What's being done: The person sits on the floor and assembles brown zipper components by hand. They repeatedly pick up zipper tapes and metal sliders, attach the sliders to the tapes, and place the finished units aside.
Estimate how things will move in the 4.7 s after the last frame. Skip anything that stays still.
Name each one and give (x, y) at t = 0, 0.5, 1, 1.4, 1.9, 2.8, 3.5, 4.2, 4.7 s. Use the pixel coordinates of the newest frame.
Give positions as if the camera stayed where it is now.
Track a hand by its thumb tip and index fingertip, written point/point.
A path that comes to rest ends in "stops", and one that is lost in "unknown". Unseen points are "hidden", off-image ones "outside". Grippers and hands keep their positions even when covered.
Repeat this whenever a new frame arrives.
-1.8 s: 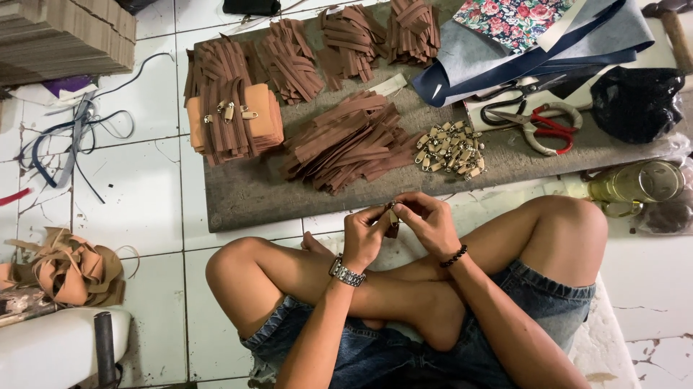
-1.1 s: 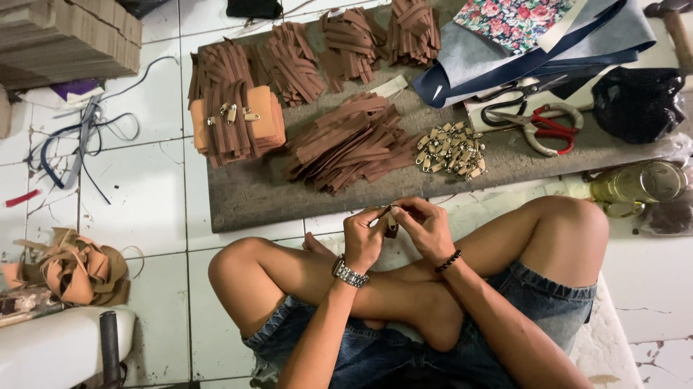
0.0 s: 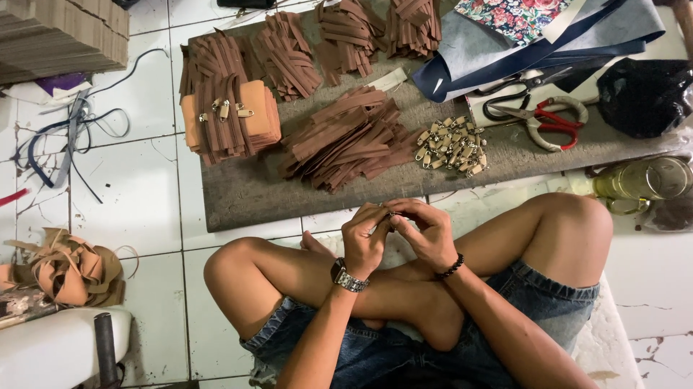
left hand: (396, 212)/(398, 208) (394, 213)/(397, 212) (393, 210)/(401, 211) (396, 210)/(400, 217) (394, 209)/(394, 217) (386, 211)/(392, 220) (384, 205)/(387, 202) (374, 202)/(385, 207) (378, 205)/(381, 204)
right hand: (391, 216)/(391, 208) (392, 219)/(391, 209) (400, 205)/(399, 206) (396, 208)/(397, 208) (393, 210)/(395, 206) (397, 208)/(395, 206) (391, 212)/(395, 210) (380, 221)/(384, 222) (391, 208)/(386, 215)

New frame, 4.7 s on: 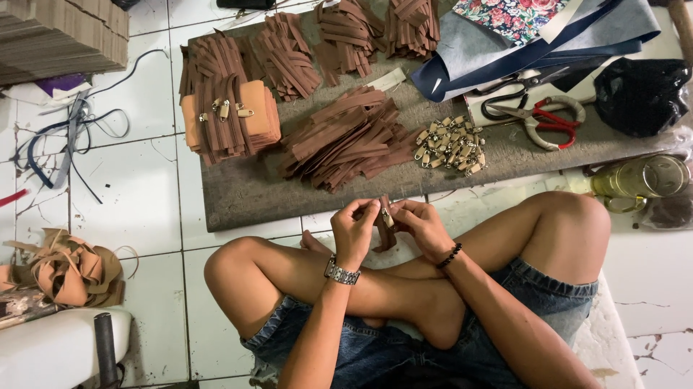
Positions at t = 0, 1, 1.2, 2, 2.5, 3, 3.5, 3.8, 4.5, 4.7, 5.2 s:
brown zipper tape: (386, 228) (370, 205) (372, 209) (376, 208) (389, 205) (387, 200) (407, 208) (405, 212) (403, 206) (396, 208) (398, 209)
left hand: (376, 205)/(379, 204) (340, 194)/(347, 199) (336, 197)/(342, 201) (345, 194)/(339, 177) (360, 193)/(356, 175) (378, 206)/(381, 203) (387, 210)/(390, 207) (392, 222)/(397, 224) (398, 220)/(393, 203) (394, 225)/(398, 217) (397, 216)/(399, 206)
right hand: (389, 208)/(384, 215) (401, 206)/(397, 213) (401, 209)/(398, 220) (381, 225)/(392, 206) (392, 206)/(382, 205) (396, 208)/(387, 211) (401, 202)/(401, 208) (441, 172)/(442, 165) (429, 168)/(440, 165) (427, 169)/(435, 165) (418, 189)/(412, 187)

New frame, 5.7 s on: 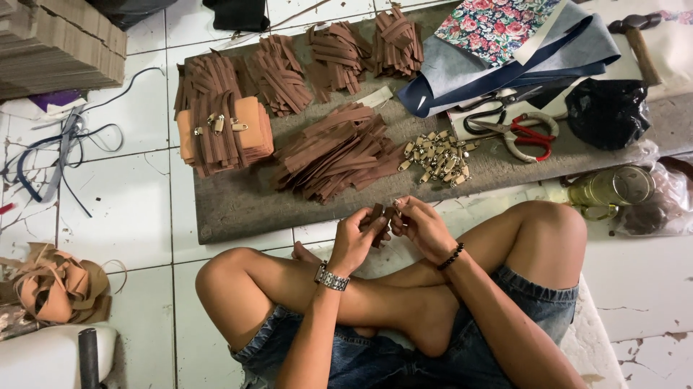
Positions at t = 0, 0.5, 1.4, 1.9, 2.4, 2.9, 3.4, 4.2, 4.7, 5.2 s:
brown zipper tape: (378, 221) (375, 222) (377, 224) (381, 223) (386, 235) (388, 239) (387, 240) (386, 240) (382, 239) (386, 243)
gold metal zipper slider: (397, 203) (413, 211) (392, 220) (394, 217) (396, 213) (394, 220) (393, 221) (395, 220) (385, 220) (390, 229)
left hand: (385, 219)/(385, 219) (382, 222)/(381, 228) (384, 226)/(381, 234) (390, 221)/(389, 228) (385, 217)/(385, 218) (387, 222)/(387, 224) (385, 224)/(386, 226) (390, 224)/(390, 221) (390, 223)/(391, 228) (394, 230)/(396, 234)
right hand: (400, 207)/(394, 210) (414, 216)/(420, 213) (396, 223)/(397, 218) (396, 221)/(399, 212) (399, 219)/(401, 208) (400, 220)/(396, 214) (398, 220)/(395, 216) (400, 222)/(396, 207) (389, 231)/(388, 219) (389, 220)/(388, 218)

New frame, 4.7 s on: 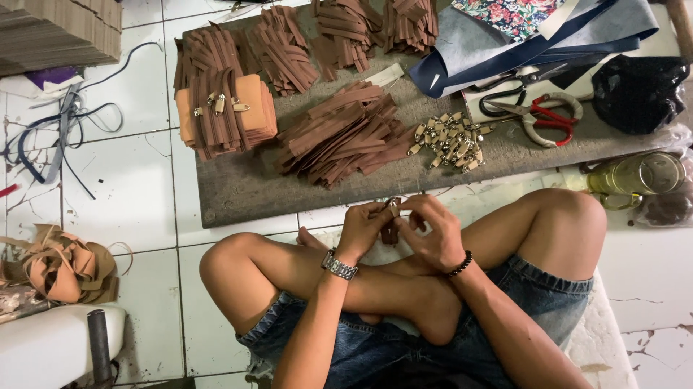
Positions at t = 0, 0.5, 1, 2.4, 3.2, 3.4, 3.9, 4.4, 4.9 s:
left hand: (399, 210)/(400, 215) (403, 217)/(405, 222) (404, 217)/(406, 224) (406, 216)/(405, 231) (397, 212)/(402, 223) (394, 213)/(400, 219) (399, 206)/(403, 209) (395, 210)/(402, 210) (393, 208)/(398, 213)
right hand: (397, 219)/(397, 206) (398, 207)/(397, 205) (410, 201)/(401, 198) (399, 203)/(397, 202) (396, 204)/(394, 201) (394, 205)/(393, 202) (398, 201)/(399, 197) (397, 202)/(397, 204) (401, 195)/(398, 191)

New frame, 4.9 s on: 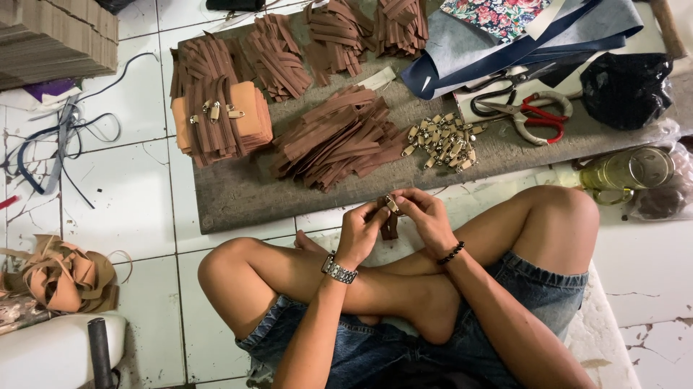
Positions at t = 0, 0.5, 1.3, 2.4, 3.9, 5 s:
right hand: (395, 197)/(392, 193) (391, 205)/(392, 204) (386, 213)/(389, 201) (391, 212)/(393, 204) (388, 212)/(391, 205) (395, 214)/(398, 208)

